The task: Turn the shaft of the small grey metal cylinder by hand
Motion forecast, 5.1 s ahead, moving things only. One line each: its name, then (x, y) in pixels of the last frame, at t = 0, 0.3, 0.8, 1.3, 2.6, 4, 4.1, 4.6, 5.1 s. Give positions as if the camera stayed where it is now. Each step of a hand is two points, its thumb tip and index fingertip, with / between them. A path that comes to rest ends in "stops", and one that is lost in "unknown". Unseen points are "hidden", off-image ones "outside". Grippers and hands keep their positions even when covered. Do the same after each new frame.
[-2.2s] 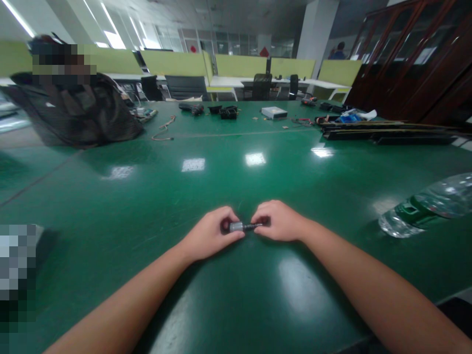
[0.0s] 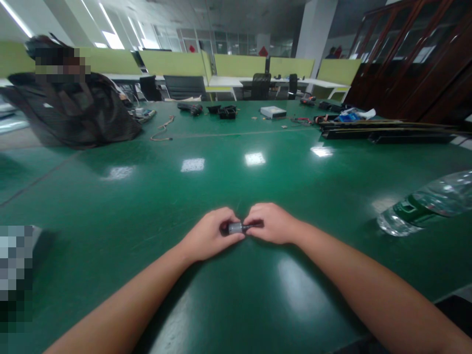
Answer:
small dark end cap: (254, 224) (255, 224) (259, 223) (263, 220) (254, 225) (259, 224) (260, 224) (265, 221) (268, 218)
right hand: (248, 232)/(244, 230) (251, 232)/(246, 229) (253, 230)/(249, 228) (257, 228)/(254, 226) (248, 234)/(244, 229) (255, 232)/(250, 230) (255, 232)/(251, 229) (263, 229)/(258, 227) (262, 229)/(258, 226)

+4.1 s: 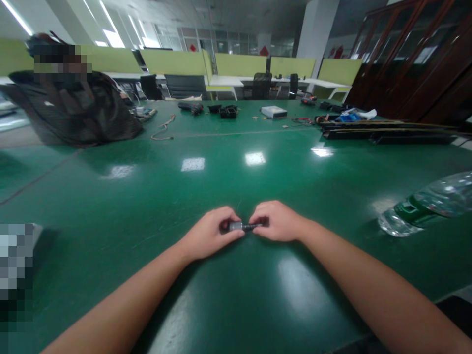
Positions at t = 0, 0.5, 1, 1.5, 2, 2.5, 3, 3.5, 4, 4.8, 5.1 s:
small dark end cap: (260, 223) (266, 220) (268, 217) (254, 223) (256, 223) (258, 223) (261, 222) (267, 220) (272, 216) (255, 224) (256, 224)
right hand: (256, 231)/(251, 229) (263, 229)/(258, 226) (262, 229)/(258, 225) (250, 233)/(244, 229) (250, 232)/(245, 229) (253, 232)/(248, 229) (257, 232)/(252, 228) (262, 230)/(258, 227) (268, 228)/(263, 224) (250, 233)/(244, 230) (251, 232)/(246, 230)

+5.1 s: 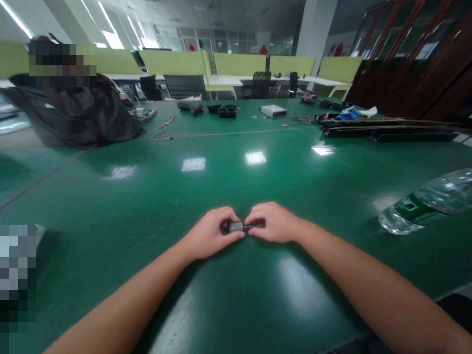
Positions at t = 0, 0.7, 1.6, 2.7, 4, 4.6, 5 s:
right hand: (251, 232)/(246, 229) (254, 233)/(248, 229) (259, 230)/(256, 227) (250, 231)/(245, 229) (252, 233)/(247, 229) (255, 231)/(251, 228) (257, 230)/(253, 227)

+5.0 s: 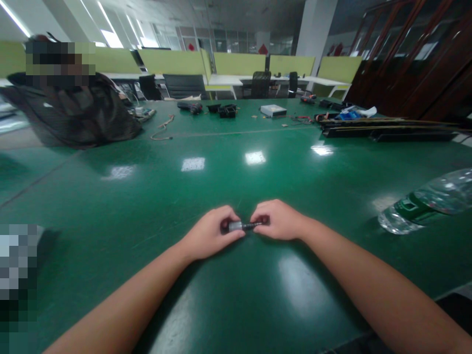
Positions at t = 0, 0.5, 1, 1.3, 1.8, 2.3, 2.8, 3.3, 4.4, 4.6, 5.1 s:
small dark end cap: (262, 221) (265, 220) (271, 214) (260, 220) (255, 223) (254, 223) (256, 223) (259, 223) (260, 222) (261, 222) (264, 221)
right hand: (257, 230)/(253, 227) (259, 229)/(256, 226) (269, 225)/(265, 220) (254, 230)/(251, 225) (249, 232)/(244, 228) (249, 232)/(244, 228) (250, 231)/(246, 228) (253, 231)/(248, 228) (255, 232)/(252, 228) stops

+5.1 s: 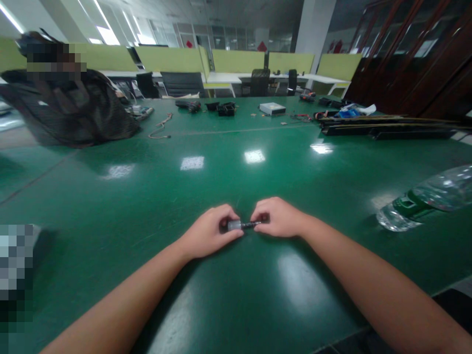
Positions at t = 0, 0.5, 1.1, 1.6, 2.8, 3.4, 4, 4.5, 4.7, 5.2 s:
small dark end cap: (263, 219) (273, 211) (253, 220) (254, 221) (259, 220) (261, 220) (270, 212) (253, 221) stops
right hand: (257, 229)/(253, 226) (271, 223)/(267, 219) (248, 229)/(243, 226) (249, 229)/(243, 227) (253, 230)/(249, 226) (256, 229)/(252, 225) (269, 223)/(265, 219) (247, 230)/(242, 226) stops

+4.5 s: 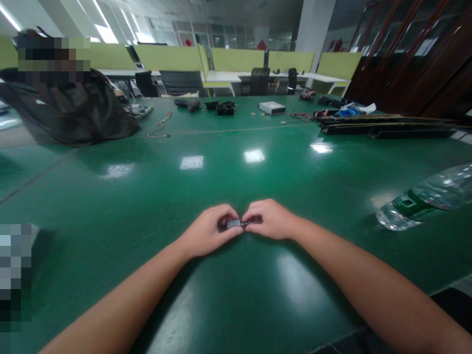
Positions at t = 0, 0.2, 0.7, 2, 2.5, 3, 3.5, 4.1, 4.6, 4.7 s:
small dark end cap: (252, 220) (253, 220) (254, 220) (258, 219) (273, 210) (252, 219) (250, 220) (253, 220) (256, 218) (257, 218)
right hand: (247, 229)/(242, 226) (248, 229)/(242, 226) (249, 229)/(243, 227) (254, 227)/(250, 224) (270, 219)/(266, 216) (247, 225)/(243, 221) (244, 227)/(240, 223) (248, 227)/(242, 224) (251, 226)/(246, 223) (251, 226)/(247, 223)

